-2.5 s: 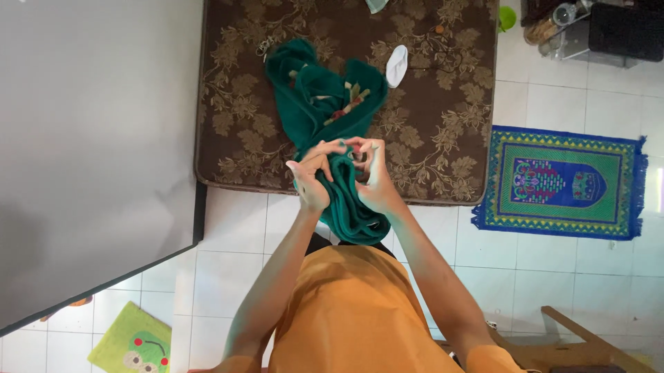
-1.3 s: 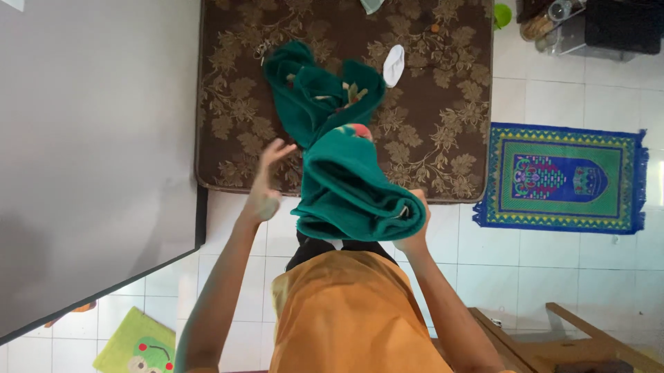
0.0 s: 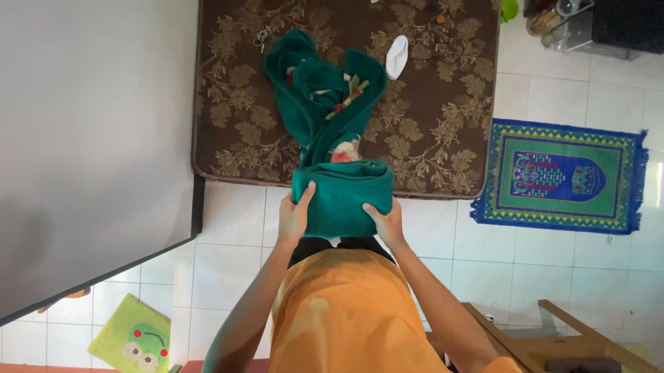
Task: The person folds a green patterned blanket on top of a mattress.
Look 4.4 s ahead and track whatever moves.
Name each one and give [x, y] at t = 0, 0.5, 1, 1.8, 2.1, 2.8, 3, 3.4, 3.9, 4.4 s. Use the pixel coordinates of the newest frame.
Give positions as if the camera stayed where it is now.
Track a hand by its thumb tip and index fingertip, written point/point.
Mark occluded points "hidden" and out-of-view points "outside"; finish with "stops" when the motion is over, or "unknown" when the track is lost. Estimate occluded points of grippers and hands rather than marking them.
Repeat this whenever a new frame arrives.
green floral blanket: [334, 140] [336, 145] [333, 130] [335, 130] [339, 123] [340, 117] [340, 114] [338, 123] [340, 124] [350, 116]
left hand: [311, 184]/[315, 195] [327, 234]/[314, 184] [305, 166]/[309, 184] [331, 175]/[322, 185] [315, 169]/[315, 179] [332, 176]/[304, 146] [328, 181]/[344, 172] [330, 184]/[336, 177] [336, 199]/[334, 188] [347, 174]/[351, 168]
right hand: [364, 207]/[369, 194] [373, 200]/[373, 195] [363, 178]/[372, 164] [364, 186]/[394, 143] [363, 209]/[391, 173] [359, 181]/[364, 152] [364, 175]/[368, 147] [361, 194]/[358, 173] [357, 207]/[359, 184] [374, 183]/[382, 169]

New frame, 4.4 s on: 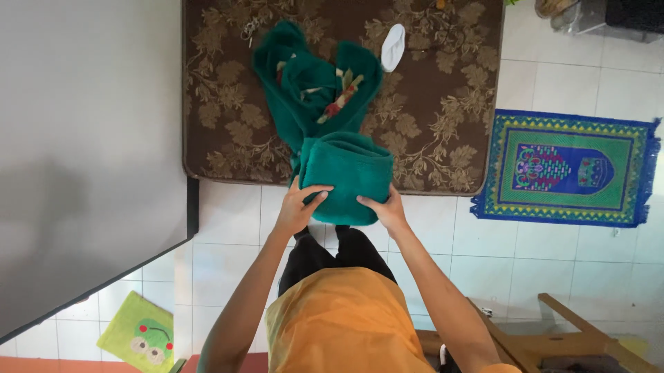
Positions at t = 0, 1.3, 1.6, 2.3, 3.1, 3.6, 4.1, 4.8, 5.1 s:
green floral blanket: [330, 130] [336, 78] [324, 114] [326, 151] [313, 158] [301, 153] [305, 150] [306, 154] [303, 151]
left hand: [326, 194]/[331, 188] [317, 108]/[295, 82] [292, 161]/[299, 159] [309, 204]/[310, 192] [259, 191]/[261, 183] [232, 193]/[233, 183] [274, 163]/[258, 154] [295, 221]/[301, 194] [288, 202]/[284, 195]
right hand: [358, 199]/[368, 182] [376, 96]/[381, 82] [349, 170]/[355, 166] [339, 210]/[340, 203] [369, 178]/[376, 173] [331, 128]/[350, 115] [344, 144]/[353, 129] [355, 167]/[342, 153] [340, 143]/[321, 133]

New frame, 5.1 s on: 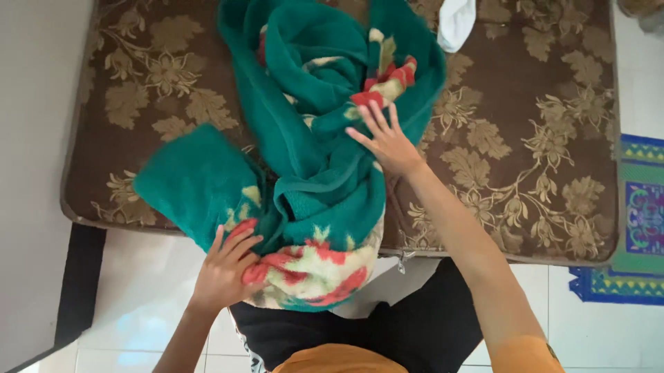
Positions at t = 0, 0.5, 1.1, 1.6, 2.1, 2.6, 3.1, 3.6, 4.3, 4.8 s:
green floral blanket: [306, 166] [304, 162] [367, 158] [374, 159] [370, 160] [398, 166] [373, 169] [394, 177] [416, 174] [404, 173]
left hand: [267, 281]/[258, 262] [301, 266]/[275, 244] [308, 192]/[271, 178] [334, 197]/[318, 161] [334, 230]/[347, 192] [428, 166]/[399, 125] [431, 235]/[444, 216] [468, 137]/[450, 101] [449, 63]/[429, 62] [466, 139]/[448, 136]
right hand: [378, 157]/[345, 132] [369, 147]/[342, 137] [505, 210]/[485, 185] [466, 233]/[471, 187] [450, 153]/[436, 136] [416, 232]/[412, 218] [522, 184]/[525, 187] [570, 185]/[573, 176] [573, 187]/[567, 181] [496, 185]/[504, 181]

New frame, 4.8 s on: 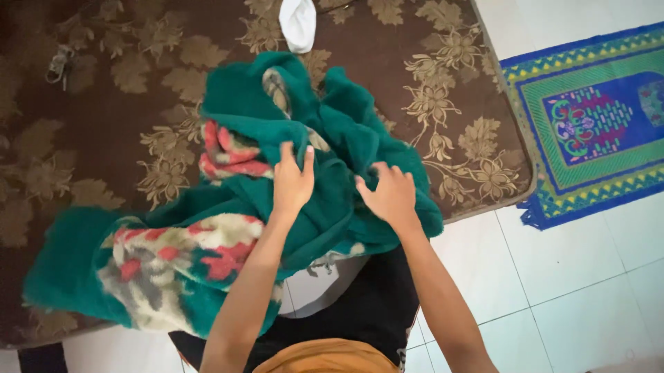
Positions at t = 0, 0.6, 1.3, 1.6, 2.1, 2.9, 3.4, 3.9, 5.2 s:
green floral blanket: [265, 202] [253, 208] [251, 204] [252, 206] [252, 208] [250, 209] [243, 212] [258, 194] [191, 156]
left hand: [309, 149]/[297, 149] [308, 155]/[307, 158] [302, 176]/[283, 143] [327, 159]/[311, 141] [314, 177]/[313, 147] [313, 155]/[304, 137] [336, 202]/[291, 158] [245, 225]/[243, 210] [127, 171]/[131, 149]
right hand: [360, 178]/[371, 169] [339, 183]/[340, 164] [336, 159]/[345, 160] [341, 208]/[345, 205] [326, 150]/[339, 139] [316, 173]/[309, 148] [316, 165]/[294, 153] [380, 80]/[385, 73] [423, 142]/[426, 139]

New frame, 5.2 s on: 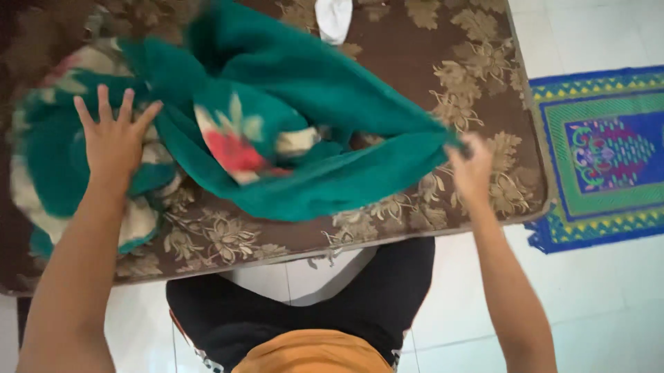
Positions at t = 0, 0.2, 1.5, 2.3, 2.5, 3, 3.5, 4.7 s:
green floral blanket: [218, 130] [212, 145] [226, 154] [233, 153] [233, 153] [240, 151] [235, 171] [226, 182]
left hand: [152, 136]/[160, 115] [189, 147]/[202, 122] [358, 197]/[359, 180] [360, 172]/[348, 150] [373, 172]/[367, 160] [317, 215]/[308, 207] [298, 269]/[308, 231] [168, 302]/[152, 290]
right hand: [447, 147]/[450, 145] [410, 175]/[417, 167] [394, 200]/[397, 186] [401, 197]/[406, 186] [402, 197]/[408, 186] [404, 204]/[410, 188] [343, 264]/[335, 246] [353, 146]/[358, 130]

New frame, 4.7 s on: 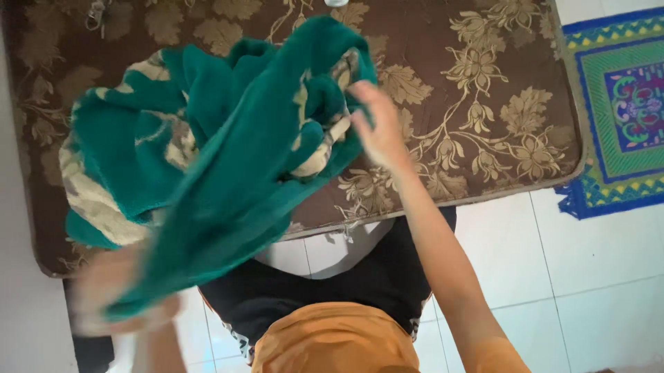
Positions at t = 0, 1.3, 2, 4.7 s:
green floral blanket: [223, 161] [226, 167] [257, 170] [263, 173]
left hand: [173, 281]/[157, 270] [227, 238]/[217, 224] [49, 203]/[18, 211] [83, 178]/[79, 169]
right hand: [357, 118]/[362, 99] [342, 143]/[355, 139] [551, 145]/[558, 144] [470, 214]/[477, 190]

